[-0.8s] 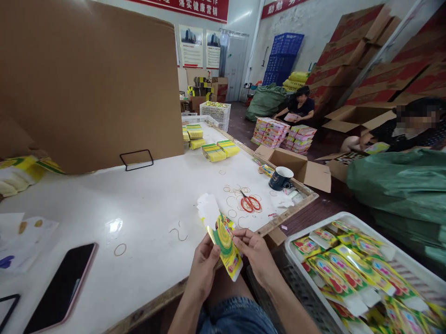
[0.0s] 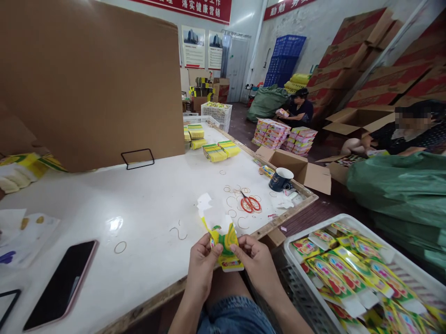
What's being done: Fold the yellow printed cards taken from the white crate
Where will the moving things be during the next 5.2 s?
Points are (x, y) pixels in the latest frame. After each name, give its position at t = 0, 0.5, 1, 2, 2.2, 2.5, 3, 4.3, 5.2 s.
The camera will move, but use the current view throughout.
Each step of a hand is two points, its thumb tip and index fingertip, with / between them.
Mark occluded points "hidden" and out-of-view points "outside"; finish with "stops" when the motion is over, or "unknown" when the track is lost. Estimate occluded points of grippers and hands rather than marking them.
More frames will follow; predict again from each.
yellow printed card box: (226, 247) (224, 250) (233, 260) (234, 259) (234, 259) (232, 261) hidden hidden hidden
yellow printed card box: hidden hidden (215, 218) (215, 218) (215, 218) (215, 218) (215, 218) (215, 241) (232, 253)
left hand: (224, 243)/(222, 231) (219, 242)/(209, 229) (229, 261)/(223, 237) (233, 260)/(227, 234) (233, 260)/(228, 234) (231, 258)/(222, 233) (228, 250)/(224, 227) (213, 236)/(210, 230) (228, 255)/(214, 227)
right hand: (231, 246)/(234, 251) (229, 248)/(230, 245) (243, 250)/(238, 228) (240, 249)/(236, 232) (237, 250)/(235, 232) (236, 242)/(233, 233) (301, 242)/(298, 233) (223, 246)/(227, 253) (238, 232)/(234, 221)

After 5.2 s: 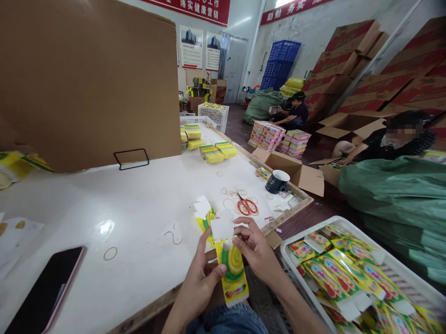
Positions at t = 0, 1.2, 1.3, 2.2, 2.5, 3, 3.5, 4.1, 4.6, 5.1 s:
yellow printed card box: (207, 218) (207, 218) (207, 218) (214, 245) (211, 248) (221, 249) (230, 264) (229, 265) (252, 261) hidden
yellow printed card box: hidden hidden hidden hidden hidden (205, 221) (205, 221) (205, 221) (205, 221) (215, 224)
left hand: (225, 261)/(210, 231) (225, 256)/(219, 230) (225, 259)/(222, 232) (211, 248)/(215, 231) (208, 243)/(212, 235) (217, 249)/(203, 227) (225, 262)/(210, 230) (227, 261)/(222, 237) (229, 257)/(226, 234) (221, 256)/(222, 232)
right hand: (235, 236)/(231, 225) (306, 237)/(312, 229) (278, 238)/(277, 232) (224, 248)/(221, 243) (222, 252)/(221, 254) (231, 242)/(231, 222) (234, 240)/(232, 243) (232, 248)/(230, 235) (260, 241)/(253, 233) (231, 229)/(230, 220)

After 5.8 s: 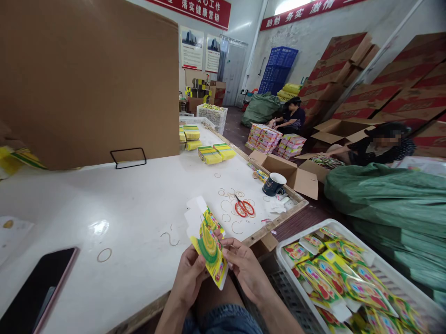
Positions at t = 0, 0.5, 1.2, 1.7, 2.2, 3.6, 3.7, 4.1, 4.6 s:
yellow printed card box: (210, 249) (209, 247) (220, 272) (222, 263) (225, 266) (220, 278) (217, 277) (221, 278) (221, 279)
left hand: (205, 257)/(211, 243) (207, 243)/(189, 233) (223, 266)/(214, 240) (49, 327)/(10, 330) (59, 318)/(22, 321) (70, 301)/(27, 310) unknown
right hand: (223, 249)/(220, 245) (220, 249)/(221, 253) (232, 245)/(232, 253) (236, 240)/(234, 241) (235, 244)/(233, 245) (226, 252)/(221, 251) stops

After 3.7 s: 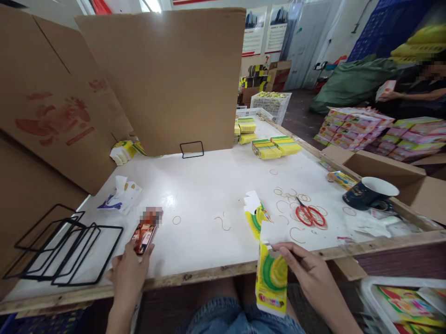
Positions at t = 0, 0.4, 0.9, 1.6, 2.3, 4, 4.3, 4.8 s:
yellow printed card box: (273, 273) (276, 275) (276, 276) (265, 275) (271, 283) hidden outside outside
yellow printed card box: (257, 219) (257, 219) (257, 219) (257, 219) (257, 219) (257, 219) (269, 223) (284, 223)
right hand: (280, 252)/(272, 249) (285, 253)/(277, 250) (283, 254)/(276, 251) (274, 251)/(270, 248) (277, 257)/(274, 245) (408, 280)/(407, 266) (281, 236)/(281, 229) (294, 233)/(298, 230)

